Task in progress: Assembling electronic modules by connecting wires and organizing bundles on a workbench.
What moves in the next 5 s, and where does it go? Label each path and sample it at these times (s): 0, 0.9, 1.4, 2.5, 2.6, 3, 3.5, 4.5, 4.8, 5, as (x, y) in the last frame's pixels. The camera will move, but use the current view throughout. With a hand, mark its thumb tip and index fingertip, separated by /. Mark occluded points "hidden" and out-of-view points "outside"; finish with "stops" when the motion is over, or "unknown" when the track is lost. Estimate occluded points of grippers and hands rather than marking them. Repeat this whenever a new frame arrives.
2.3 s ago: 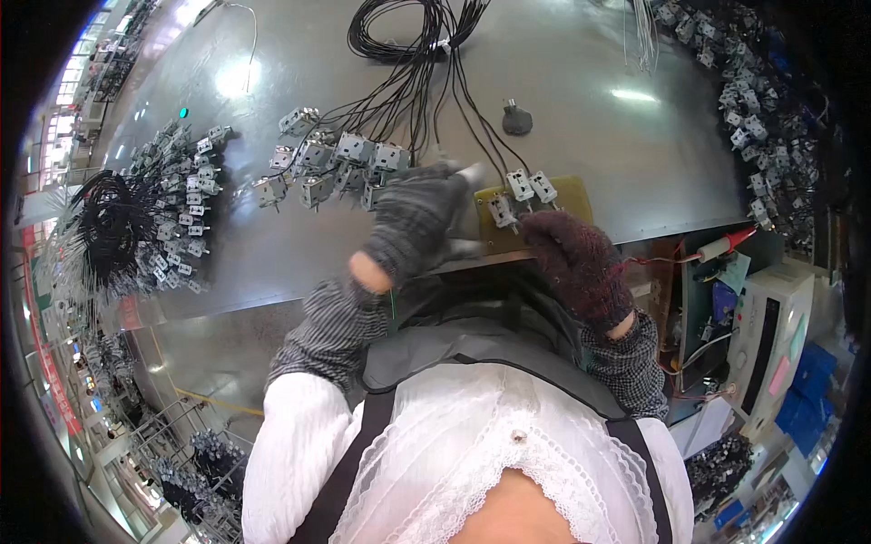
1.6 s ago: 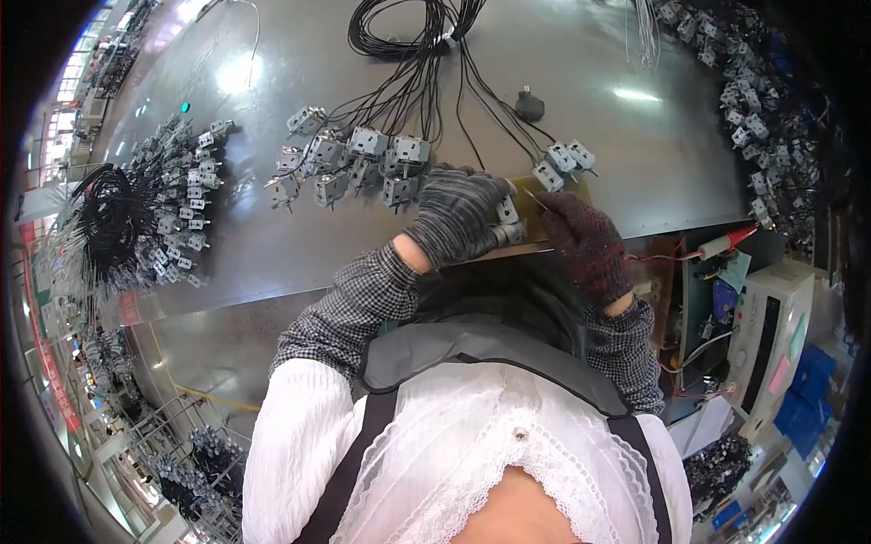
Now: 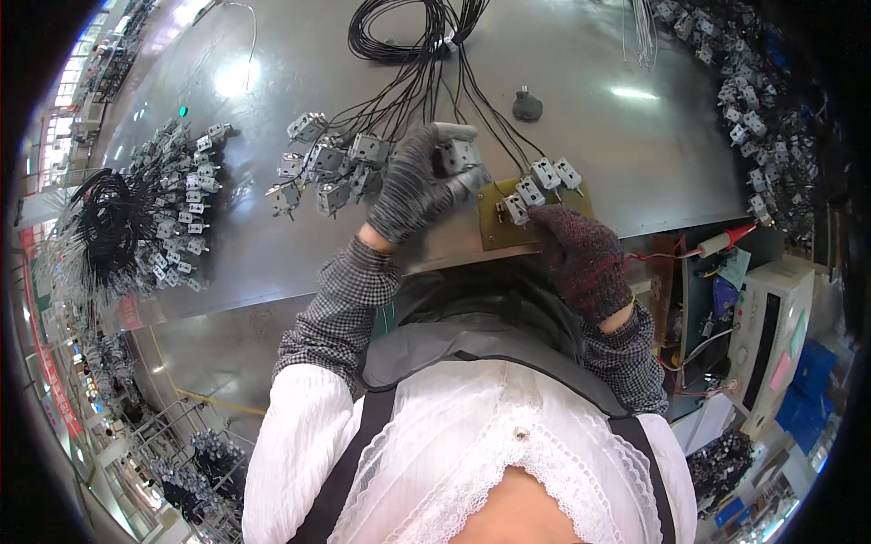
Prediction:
tied bundle of black wires with metal modules: (419, 98) (430, 113) (435, 108) (440, 111) (441, 111) (441, 112) (443, 106) (449, 107) stops
thin metal hand tool: hidden hidden hidden (541, 184) (535, 187) hidden hidden (497, 226) hidden hidden
left hand: (475, 174)/(471, 135) (530, 238)/(517, 193) (533, 237)/(518, 191) (523, 218)/(502, 183) (520, 219)/(501, 184) (526, 229)/(514, 186) (520, 224)/(516, 189) (476, 173)/(466, 146) (513, 197)/(500, 159) (507, 205)/(507, 181)
right hand: (546, 231)/(536, 213) (547, 237)/(540, 222) (550, 237)/(542, 220) (555, 199)/(549, 179) (551, 202)/(545, 183) (543, 231)/(539, 213) (548, 234)/(536, 211) (517, 247)/(506, 228) (546, 223)/(538, 207) (562, 206)/(559, 195)

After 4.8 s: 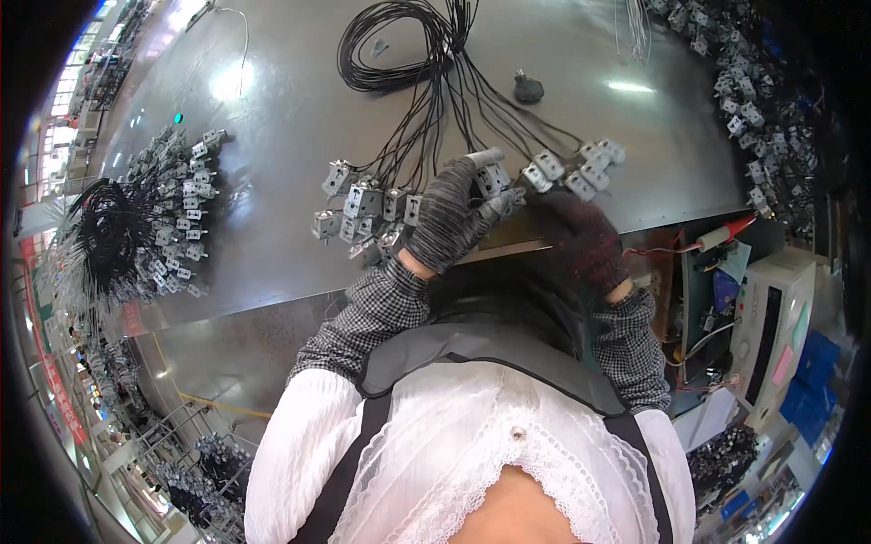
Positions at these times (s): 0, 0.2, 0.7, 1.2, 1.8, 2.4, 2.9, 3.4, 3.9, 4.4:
left hand: (507, 195)/(494, 157) (502, 203)/(501, 179) (530, 228)/(514, 185) (529, 233)/(513, 188) (476, 249)/(487, 197) (519, 230)/(501, 190) (529, 232)/(504, 195) (513, 247)/(501, 188) (493, 208)/(489, 162) (512, 220)/(502, 186)
right hand: (541, 220)/(533, 205) (557, 203)/(554, 191) (542, 223)/(536, 209) (548, 225)/(540, 210) (521, 239)/(510, 218) (542, 214)/(535, 194) (547, 229)/(533, 211) (542, 230)/(533, 212) (524, 244)/(513, 227) (552, 210)/(546, 193)

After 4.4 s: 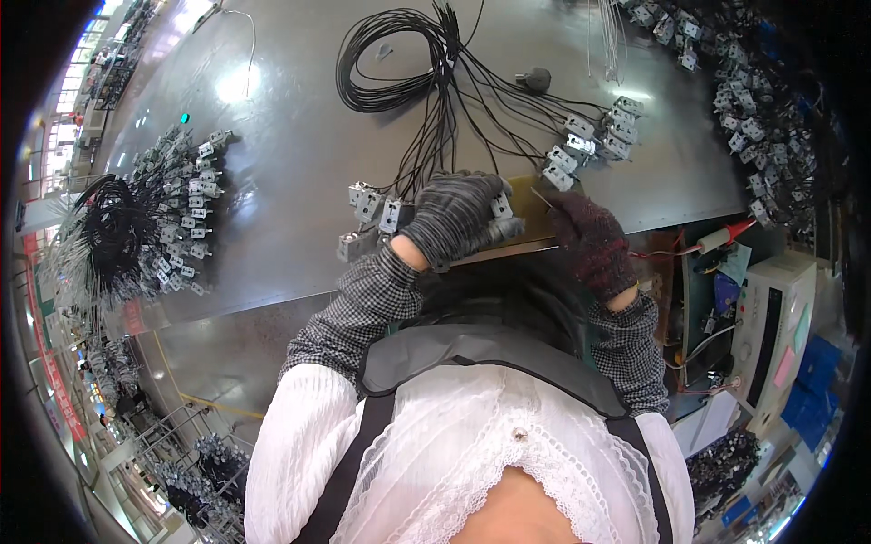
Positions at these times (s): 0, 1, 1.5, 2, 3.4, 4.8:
thin metal hand tool: (540, 197) (507, 225) (489, 240) hidden hidden hidden
left hand: (515, 224)/(505, 191) (533, 234)/(513, 182) (469, 259)/(466, 217) (494, 217)/(482, 162) (525, 228)/(514, 188) (495, 245)/(487, 180)
right hand: (554, 215)/(549, 198) (547, 225)/(539, 208) (510, 252)/(499, 231) (540, 200)/(531, 177) (543, 226)/(534, 207) (535, 235)/(525, 220)

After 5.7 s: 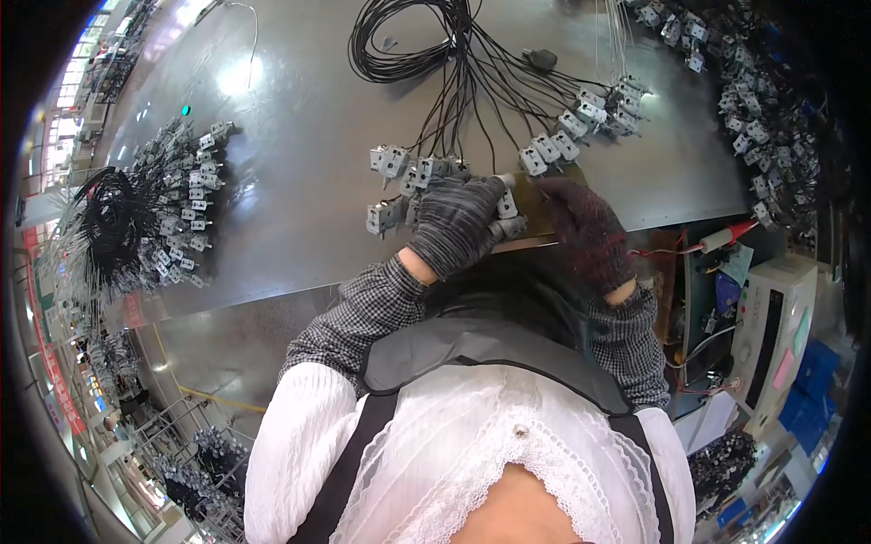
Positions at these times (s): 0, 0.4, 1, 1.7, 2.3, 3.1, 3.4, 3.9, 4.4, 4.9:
tied bundle of black wires with metal modules: (463, 98) (464, 97) (465, 95) (471, 94) (466, 97) (473, 93) (478, 89) stops
left hand: (516, 222)/(511, 178) (529, 227)/(508, 198) (532, 234)/(518, 189) (428, 137)/(446, 123) (436, 210)/(435, 138) (553, 193)/(549, 146) (517, 197)/(494, 178) (517, 214)/(495, 187) (536, 230)/(516, 190) (536, 236)/(516, 192)
right hand: (551, 206)/(542, 189) (549, 224)/(537, 206) (549, 217)/(539, 202) (507, 252)/(495, 235) (528, 237)/(513, 218) (566, 216)/(556, 197) (564, 204)/(557, 188) (557, 206)/(549, 190) (550, 221)/(542, 201) (554, 223)/(544, 204)

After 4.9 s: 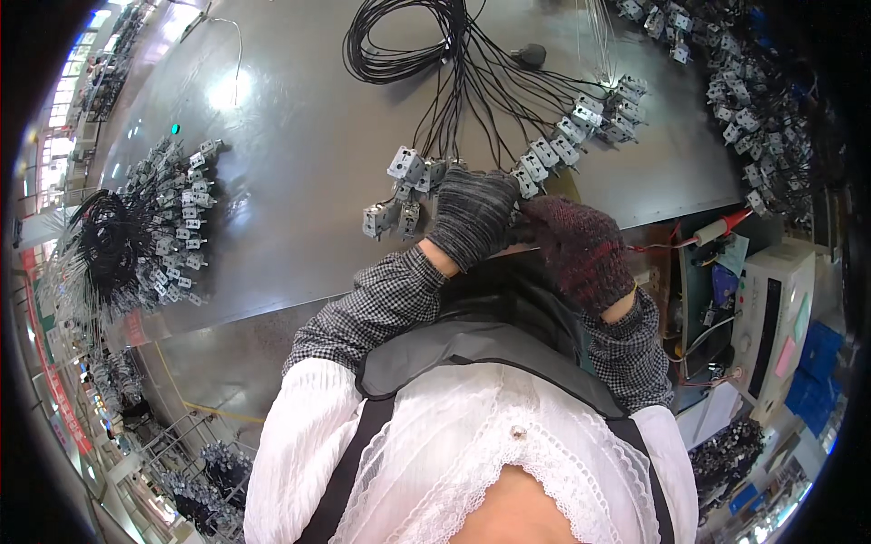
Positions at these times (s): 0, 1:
left hand: (527, 240)/(504, 197) (482, 188)/(475, 140)
right hand: (543, 226)/(532, 208) (543, 220)/(541, 190)

